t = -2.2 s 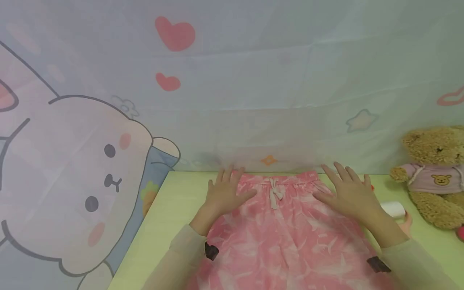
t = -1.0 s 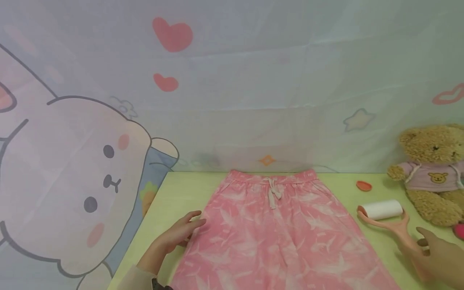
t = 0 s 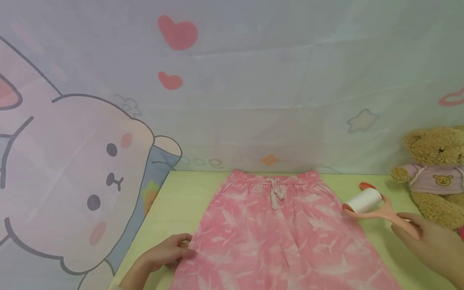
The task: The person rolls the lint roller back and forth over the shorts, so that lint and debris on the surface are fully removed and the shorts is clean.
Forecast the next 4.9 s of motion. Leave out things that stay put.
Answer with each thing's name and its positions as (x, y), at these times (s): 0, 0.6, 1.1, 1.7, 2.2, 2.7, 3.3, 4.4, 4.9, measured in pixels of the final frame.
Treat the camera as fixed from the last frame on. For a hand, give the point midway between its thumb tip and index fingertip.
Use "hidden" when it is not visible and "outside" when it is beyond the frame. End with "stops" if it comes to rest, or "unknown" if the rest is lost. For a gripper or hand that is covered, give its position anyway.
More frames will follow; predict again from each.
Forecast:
pink-handled lint roller: (384, 213) (294, 214) (241, 236) (217, 247) (220, 249) (243, 251) (276, 255) (282, 256) (253, 251)
right hand: (384, 214) (301, 215) (253, 234) (229, 244) (231, 244) (253, 246) (283, 252) (291, 254) (260, 247)

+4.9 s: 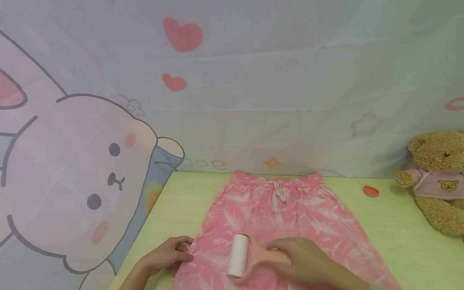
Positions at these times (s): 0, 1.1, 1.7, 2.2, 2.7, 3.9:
pink-handled lint roller: (256, 254) (223, 250) (227, 221) (227, 220) (243, 218) (292, 223)
right hand: (262, 249) (231, 245) (234, 219) (234, 217) (248, 216) (297, 221)

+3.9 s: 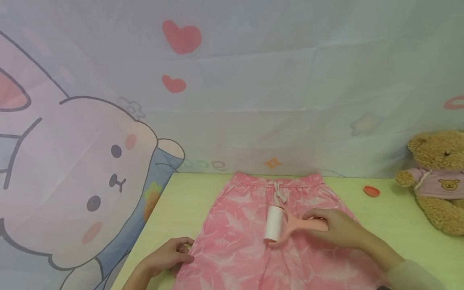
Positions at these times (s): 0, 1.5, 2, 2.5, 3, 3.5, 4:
pink-handled lint roller: (293, 223) (248, 221) (235, 219) (237, 205) (244, 190) (247, 191) (260, 193)
right hand: (297, 222) (255, 220) (241, 218) (243, 205) (247, 189) (249, 188) (261, 191)

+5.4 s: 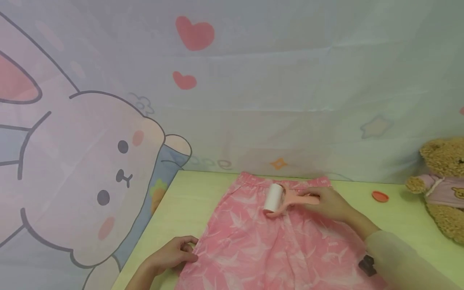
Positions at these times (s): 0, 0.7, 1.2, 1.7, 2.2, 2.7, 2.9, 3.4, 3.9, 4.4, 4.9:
pink-handled lint roller: (290, 198) (269, 194) (256, 192) (252, 189) (279, 186) (304, 197) (308, 196) (317, 198) (324, 201) (338, 204) (361, 209)
right hand: (293, 196) (272, 192) (258, 190) (253, 187) (280, 185) (305, 194) (310, 195) (319, 196) (326, 199) (340, 202) (364, 206)

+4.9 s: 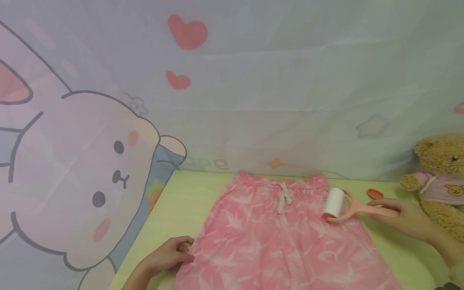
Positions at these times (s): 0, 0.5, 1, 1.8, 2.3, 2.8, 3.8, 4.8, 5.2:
pink-handled lint roller: (356, 207) (362, 209) (341, 204) (315, 198) (313, 196) (316, 207) (314, 225) (349, 228) (368, 229)
right hand: (359, 204) (364, 205) (345, 202) (319, 196) (316, 195) (320, 206) (318, 221) (352, 223) (371, 225)

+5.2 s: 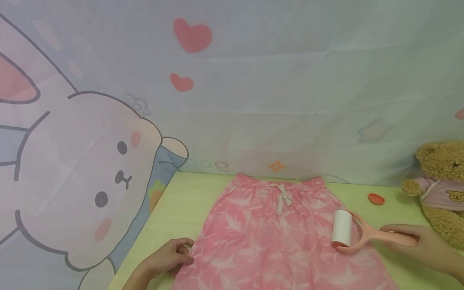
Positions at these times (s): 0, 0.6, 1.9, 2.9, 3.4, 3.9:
pink-handled lint roller: (368, 233) (378, 235) (335, 227) (321, 245) (311, 254) (321, 255)
right hand: (372, 229) (380, 230) (339, 224) (326, 240) (317, 248) (326, 248)

